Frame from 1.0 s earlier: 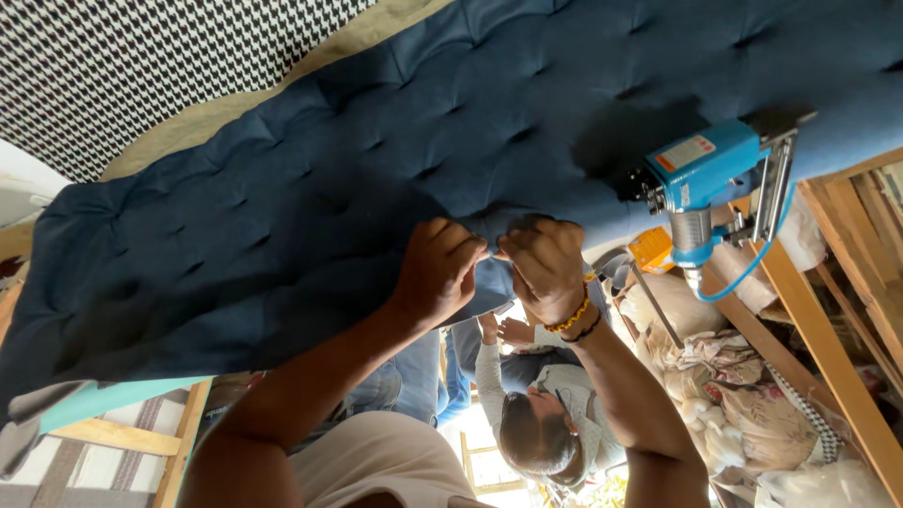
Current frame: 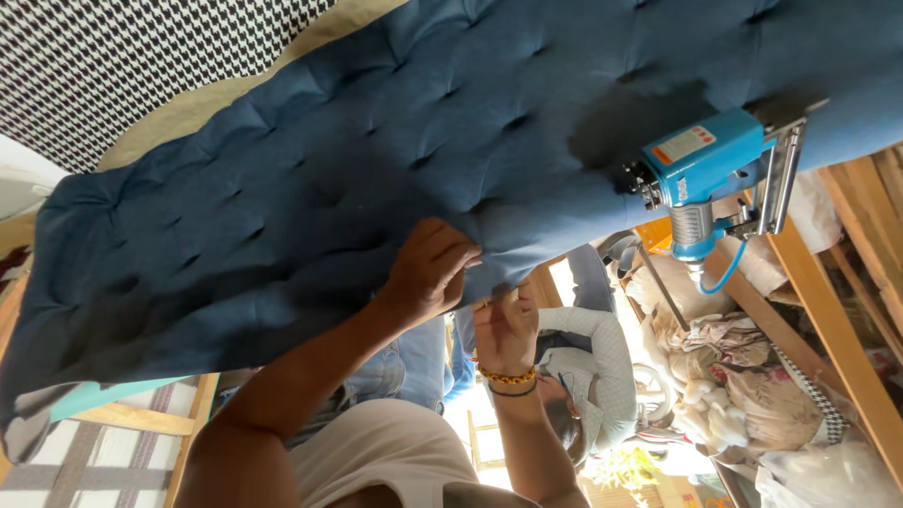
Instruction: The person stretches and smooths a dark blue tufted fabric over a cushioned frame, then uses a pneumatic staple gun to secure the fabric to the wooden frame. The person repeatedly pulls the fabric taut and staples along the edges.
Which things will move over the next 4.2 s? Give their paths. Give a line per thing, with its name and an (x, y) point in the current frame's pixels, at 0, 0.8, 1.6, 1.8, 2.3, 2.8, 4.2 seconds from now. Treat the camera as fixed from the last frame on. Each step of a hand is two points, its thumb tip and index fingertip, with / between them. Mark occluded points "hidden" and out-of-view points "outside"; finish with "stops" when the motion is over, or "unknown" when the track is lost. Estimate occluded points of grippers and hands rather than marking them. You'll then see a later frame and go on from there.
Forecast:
left hand: (472, 257)/(474, 252) (474, 329)/(492, 278) (461, 283)/(480, 261) (465, 290)/(475, 273) (504, 192)/(521, 146) (509, 299)/(536, 273) (416, 309)/(431, 285)
right hand: (510, 295)/(508, 267) (517, 305)/(502, 277) (480, 249)/(475, 229) (472, 255)/(476, 233) (487, 250)/(493, 224) (496, 260)/(519, 228) (486, 241)/(484, 225)

